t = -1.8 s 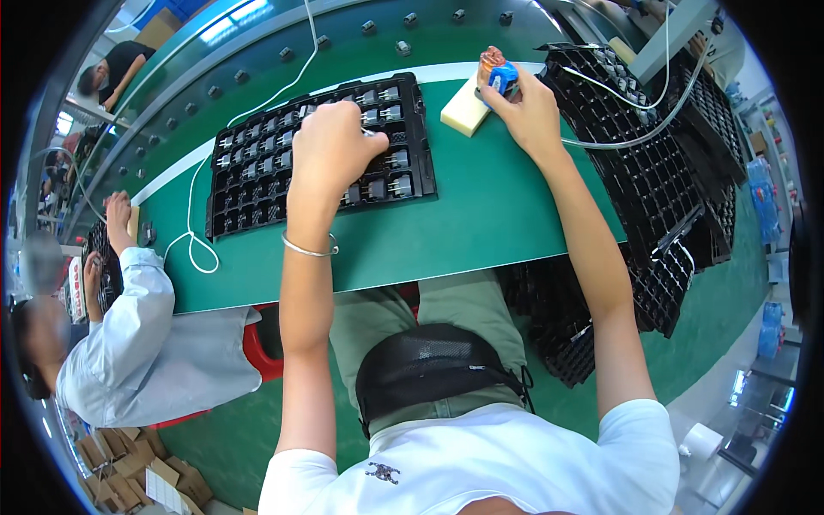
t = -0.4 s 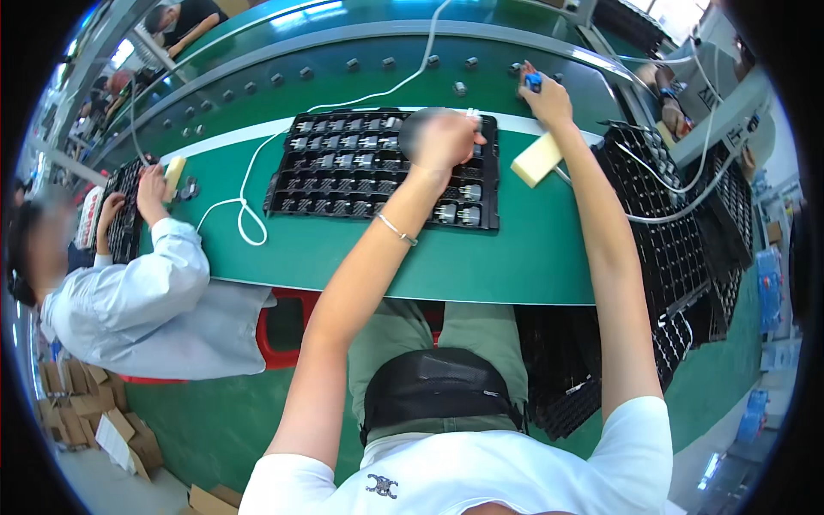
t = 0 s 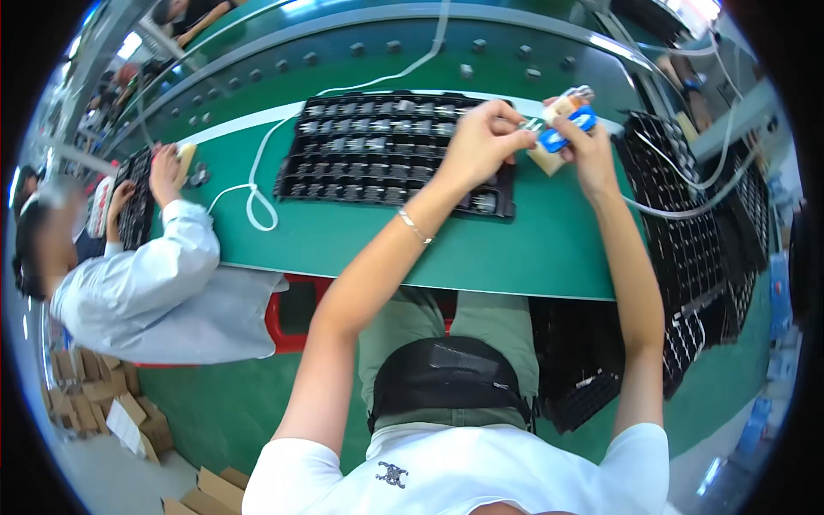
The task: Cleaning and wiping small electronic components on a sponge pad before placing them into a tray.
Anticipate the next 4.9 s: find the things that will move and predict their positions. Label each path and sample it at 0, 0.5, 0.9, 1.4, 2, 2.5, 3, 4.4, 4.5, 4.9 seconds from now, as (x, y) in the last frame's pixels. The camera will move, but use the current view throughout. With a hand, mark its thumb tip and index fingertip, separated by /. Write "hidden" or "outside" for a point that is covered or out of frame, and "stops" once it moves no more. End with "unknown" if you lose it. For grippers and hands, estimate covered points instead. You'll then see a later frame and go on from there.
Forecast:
blue handheld tester with copper top: (566, 122) (560, 149) (592, 135) (588, 130) (583, 130) (577, 128) (579, 129) (566, 113) (565, 130) (567, 153)
small grey plug component: (532, 127) (550, 156) (577, 143) (604, 151) (602, 152) (597, 151) (597, 154) (538, 85) stops
small grey plug component: (483, 178) (483, 178) (483, 178) (482, 173) (499, 127) (474, 114) (474, 114) (522, 123) (536, 135) (549, 160)
left hand: (532, 138)/(522, 128) (544, 161)/(530, 146) (510, 167)/(468, 153) (479, 172)/(459, 166) (497, 117)/(487, 128) (463, 91)/(486, 107) (473, 97)/(490, 103) (522, 130)/(516, 123) (532, 143)/(524, 134) (540, 166)/(522, 156)
right hand: (555, 116)/(545, 104) (560, 146)/(541, 138) (584, 132)/(574, 129) (572, 138)/(586, 129) (565, 137)/(581, 126) (560, 136)/(574, 127) (561, 138)/(575, 126) (552, 106)/(551, 103) (556, 125)/(553, 123) (559, 146)/(547, 143)

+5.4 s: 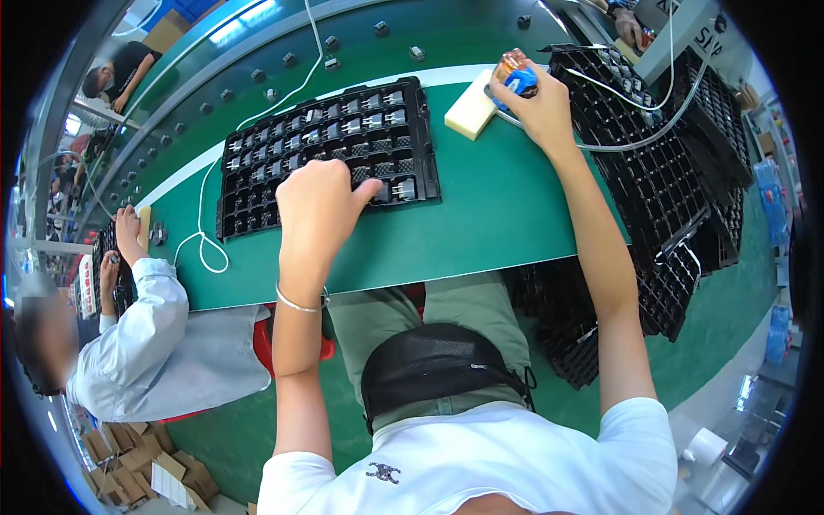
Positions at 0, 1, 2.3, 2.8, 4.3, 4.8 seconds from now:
blue handheld tester with copper top: (518, 77) (496, 79) (480, 107) (477, 111) (502, 76) (497, 81)
small grey plug component: (528, 93) (509, 97) (351, 69) (351, 69) hidden hidden
small grey plug component: (359, 191) (403, 106) (434, 123) (440, 126) (517, 96) (508, 101)
small grey plug component: (382, 192) (382, 192) hidden hidden (419, 112) (399, 98)
left hand: (377, 187)/(333, 196) (405, 96)/(402, 100) (450, 131)/(432, 124) (451, 135)/(428, 132) (420, 123)/(397, 119) (394, 89)/(396, 93)
right hand: (494, 87)/(509, 70) (479, 95)/(494, 81) (465, 100)/(458, 95) (464, 105)/(454, 101) (479, 91)/(500, 70) (477, 92)/(496, 73)

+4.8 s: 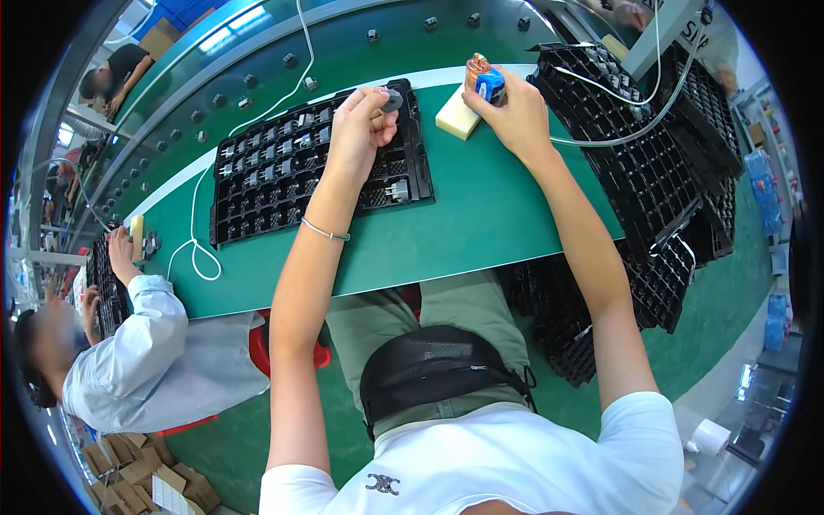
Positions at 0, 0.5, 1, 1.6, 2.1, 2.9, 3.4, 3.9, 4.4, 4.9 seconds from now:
blue handheld tester with copper top: (487, 81) (490, 81) (469, 35) (450, 46) (474, 111) (474, 105) (470, 102) (473, 103) (496, 86) (485, 81)
small grey plug component: (498, 99) (496, 100) (434, 21) (387, 57) (387, 57) (387, 57) (387, 57) (387, 57) hidden hidden
small grey plug component: (390, 100) (392, 100) (393, 98) (403, 100) (450, 126) (447, 121) (446, 111) (448, 113) (468, 95) (496, 99)
left hand: (384, 92)/(387, 96) (385, 90)/(388, 99) (382, 89)/(392, 97) (403, 101)/(403, 96) (447, 137)/(442, 129) (437, 132)/(413, 129) (438, 112)/(438, 128) (439, 111)/(442, 132) (416, 143)/(375, 159) (405, 186)/(374, 199)
right hand: (467, 93)/(485, 74) (470, 94)/(487, 75) (452, 45)/(462, 42) (437, 47)/(441, 46) (461, 105)/(456, 108) (462, 106)/(450, 104) (463, 95)/(446, 101) (465, 95)/(448, 102) (484, 87)/(477, 82) (472, 99)/(486, 77)

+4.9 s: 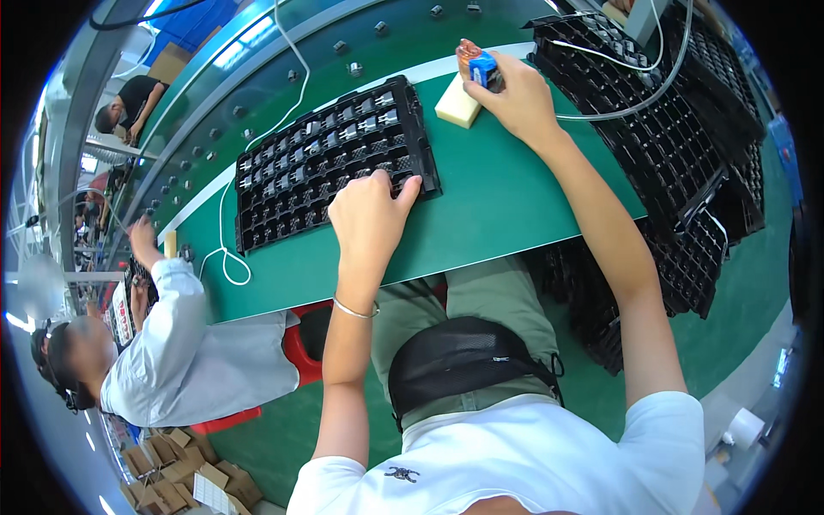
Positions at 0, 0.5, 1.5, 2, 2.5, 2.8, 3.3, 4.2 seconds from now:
blue handheld tester with copper top: (480, 66) (475, 65) (441, 18) (449, 20) (440, 22) (481, 74) (477, 89) (468, 92)
small grey plug component: (393, 188) (379, 150) (409, 103) (416, 98) (407, 89) (448, 100) (455, 107) (446, 106)
left hand: (412, 181)/(384, 196) (386, 147)/(377, 157) (398, 94)/(418, 99) (414, 91)/(409, 95) (416, 92)/(412, 97) (446, 111)/(434, 105) unknown
right hand: (469, 86)/(482, 61) (467, 84)/(480, 64) (435, 31)/(444, 20) (438, 29)/(442, 16) (429, 24)/(431, 20) (469, 69)/(460, 57) (469, 80)/(456, 75) (458, 76)/(446, 87)

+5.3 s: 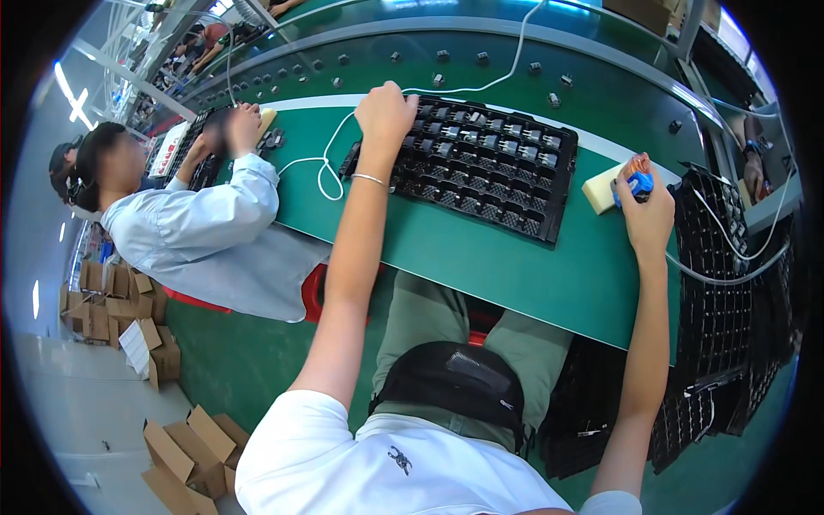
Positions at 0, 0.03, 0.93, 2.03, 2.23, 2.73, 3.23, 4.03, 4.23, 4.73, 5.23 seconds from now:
blue handheld tester with copper top: (637, 182) (639, 182) (635, 178) (634, 175) (632, 175) (633, 177) (632, 172) (635, 169) (638, 171) (627, 122) (613, 103)
small grey plug component: (642, 197) (644, 197) hidden hidden hidden hidden (635, 192) (636, 190) (639, 192) (616, 149) (593, 115)
small grey plug component: hidden hidden hidden hidden hidden (500, 95) (521, 134) (529, 132) (532, 134) (554, 144) (556, 148)
left hand: (416, 98)/(392, 100) (410, 100)/(387, 103) (384, 119)/(383, 114) (376, 119)/(377, 115) (378, 114)/(376, 110) (489, 86)/(499, 93) (515, 114)/(532, 131) (525, 123)/(544, 126) (530, 124)/(546, 128) (553, 137)/(556, 143) (556, 141)/(558, 143)
right hand: (622, 174)/(636, 166) (622, 175)/(637, 167) (622, 175)/(640, 157) (621, 173)/(636, 158) (618, 174)/(632, 157) (618, 175)/(636, 152) (616, 176)/(632, 167) (617, 176)/(635, 168) (618, 177)/(636, 170) (609, 129)/(622, 123) (599, 106)/(610, 102)

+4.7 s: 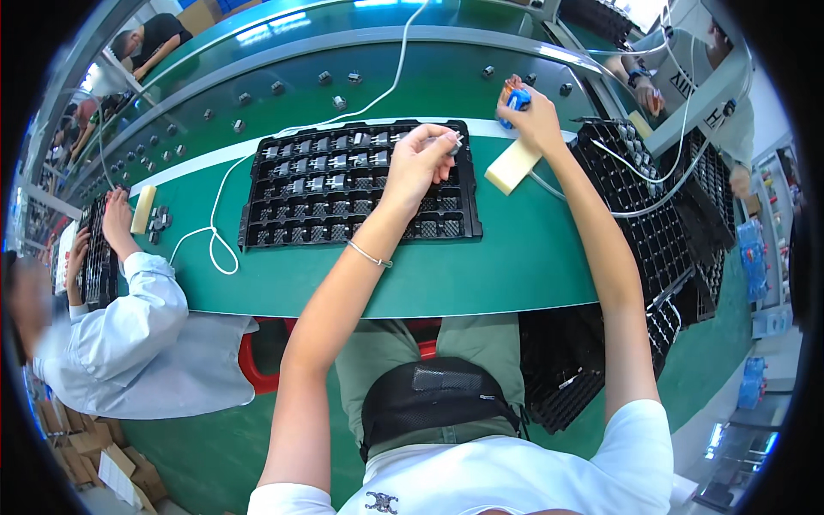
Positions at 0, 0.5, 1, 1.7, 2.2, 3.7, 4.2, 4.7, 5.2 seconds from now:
blue handheld tester with copper top: (516, 99) (500, 85) (525, 173) (552, 151) (545, 151) (538, 146) (532, 127) (502, 86) (529, 172)
small grey plug component: (513, 129) (482, 102) (478, 102) hidden hidden hidden hidden hidden hidden
small grey plug component: (455, 143) (457, 146) (499, 179) hidden hidden (546, 164) (539, 142) (489, 108) (480, 107)
small grey plug component: hidden hidden hidden hidden hidden (443, 140) (446, 144) (456, 141) (502, 173)
left hand: (453, 137)/(456, 141) (457, 140)/(458, 140) (502, 189)/(486, 182) (276, 136)/(270, 131) (260, 147)/(259, 146) (432, 126)/(453, 133) (434, 124)/(461, 137) (465, 144)/(469, 135) (496, 180)/(503, 158)
right hand: (500, 112)/(510, 101) (487, 92)/(496, 85) (514, 171)/(505, 166) (534, 148)/(547, 142) (530, 157)/(545, 147) (519, 156)/(535, 145) (515, 137)/(527, 126) (491, 96)/(503, 91) (535, 155)/(510, 151)

